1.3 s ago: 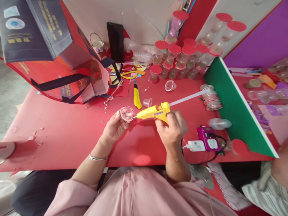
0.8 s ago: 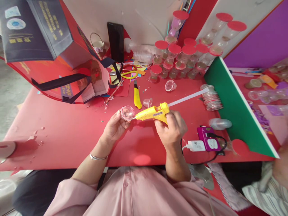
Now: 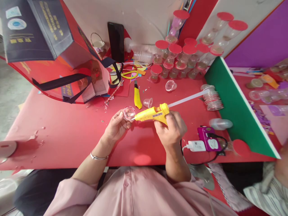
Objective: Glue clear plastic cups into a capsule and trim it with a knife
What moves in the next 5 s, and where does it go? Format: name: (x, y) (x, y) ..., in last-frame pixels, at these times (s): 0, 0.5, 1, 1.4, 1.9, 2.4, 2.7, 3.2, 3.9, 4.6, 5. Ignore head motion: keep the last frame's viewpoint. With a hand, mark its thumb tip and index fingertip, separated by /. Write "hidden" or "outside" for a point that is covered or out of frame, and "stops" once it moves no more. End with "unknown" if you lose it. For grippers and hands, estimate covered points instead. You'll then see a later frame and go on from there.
yellow hot glue gun: (154, 113) (154, 114) (155, 113) (155, 114) (157, 112) (159, 110) (159, 111) (154, 111) stops
small clear plastic cup: (129, 114) (131, 114) (133, 115) (131, 115) (127, 113) (130, 114) (131, 115) (132, 117) (133, 118) stops
left hand: (125, 113)/(128, 112) (126, 114)/(129, 112) (128, 115)/(130, 113) (126, 114)/(129, 113) (122, 111)/(126, 111) (124, 112)/(129, 111) (125, 112)/(130, 113) (127, 114)/(132, 114) (127, 114)/(132, 115) (128, 115)/(133, 115) (128, 116)/(132, 117)
right hand: (162, 118)/(161, 114) (162, 118)/(161, 114) (162, 118)/(162, 112) (163, 117)/(161, 113) (165, 116)/(163, 112) (148, 118)/(163, 114) (152, 116)/(163, 113) (155, 117)/(161, 112) (158, 118)/(161, 112) (160, 117)/(161, 112) (161, 117)/(162, 111)

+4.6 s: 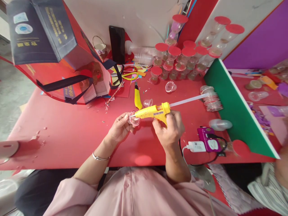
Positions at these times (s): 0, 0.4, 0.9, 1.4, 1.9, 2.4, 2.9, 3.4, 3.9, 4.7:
yellow hot glue gun: (155, 112) (156, 111) (158, 110) (159, 109) (167, 112) (170, 116) stops
small clear plastic cup: (134, 119) (135, 120) (135, 120) (134, 120) (131, 115) (139, 122) stops
left hand: (129, 116)/(134, 115) (129, 116)/(133, 118) (129, 116)/(133, 117) (127, 117)/(133, 116) (126, 116)/(126, 113) (141, 127)/(139, 119) (141, 128)/(142, 120) stops
right hand: (160, 117)/(161, 113) (161, 117)/(161, 112) (162, 116)/(163, 111) (161, 115)/(164, 109) (166, 118)/(174, 114) (169, 122)/(174, 116) (154, 129)/(152, 127) (152, 129)/(150, 128) stops

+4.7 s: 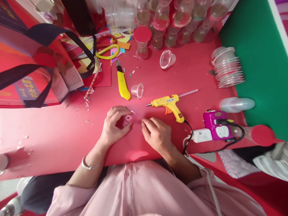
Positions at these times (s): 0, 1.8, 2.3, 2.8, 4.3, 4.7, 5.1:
right hand: (144, 123)/(142, 121) (144, 123)/(142, 118) (144, 128)/(141, 121) (144, 129)/(141, 124) (153, 118)/(147, 107) (149, 117)/(145, 106) (146, 118)/(140, 108)

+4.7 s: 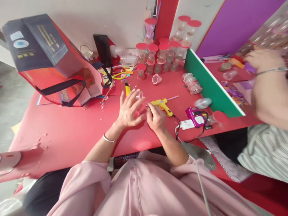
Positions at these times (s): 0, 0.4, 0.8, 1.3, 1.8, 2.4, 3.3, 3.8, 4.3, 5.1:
small clear plastic cup: (137, 115) (137, 115) (134, 114) (134, 114) (135, 114) (133, 110) (136, 115) (135, 114) (136, 115) (133, 115)
left hand: (144, 114)/(145, 98) (130, 111)/(129, 109) (139, 118)/(133, 111) (138, 115)/(133, 112) (137, 115)/(134, 113) (133, 113)/(131, 105) (139, 118)/(137, 111) (136, 115)/(137, 110) (135, 113)/(137, 111) (127, 111)/(132, 108)
right hand: (149, 109)/(146, 103) (148, 110)/(143, 104) (148, 110)/(143, 105) (145, 113)/(141, 109) (144, 114)/(139, 110) (148, 110)/(144, 105) (146, 112)/(141, 109) (145, 112)/(141, 109) (144, 113)/(140, 110) (141, 119)/(133, 106)

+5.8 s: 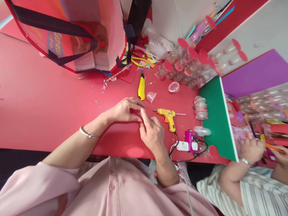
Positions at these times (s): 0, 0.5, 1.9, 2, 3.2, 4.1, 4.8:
left hand: (142, 121)/(145, 114) (141, 117)/(146, 113) (140, 103)/(144, 112) (141, 103)/(145, 112) (134, 116)/(146, 112) (132, 115)/(147, 113) (138, 117)/(146, 113)
right hand: (144, 123)/(141, 109) (144, 132)/(143, 138) (143, 132)/(140, 135) (143, 131)/(140, 136) (144, 130)/(141, 135) (146, 129)/(144, 136) (146, 130)/(144, 136)

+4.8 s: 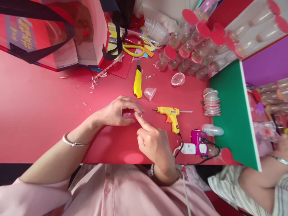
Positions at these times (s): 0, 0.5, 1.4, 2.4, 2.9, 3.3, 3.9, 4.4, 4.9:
small clear plastic cup: (130, 115) (130, 115) (130, 115) (132, 113) (132, 106) (129, 100) (125, 100) (119, 98) (74, 67)
left hand: (134, 119)/(142, 115) (135, 120)/(141, 114) (135, 119)/(144, 113) (136, 122)/(143, 112) (133, 108)/(134, 97) (130, 99)/(130, 93) (127, 99)/(130, 93) (119, 95)/(122, 91) (55, 57)/(77, 60)
right hand: (143, 133)/(141, 140) (143, 133)/(142, 141) (143, 132)/(142, 140) (141, 131)/(140, 137) (149, 122)/(141, 118) (133, 121)/(130, 117) (127, 130)/(128, 117) (128, 120)/(128, 115) (116, 102)/(116, 102)

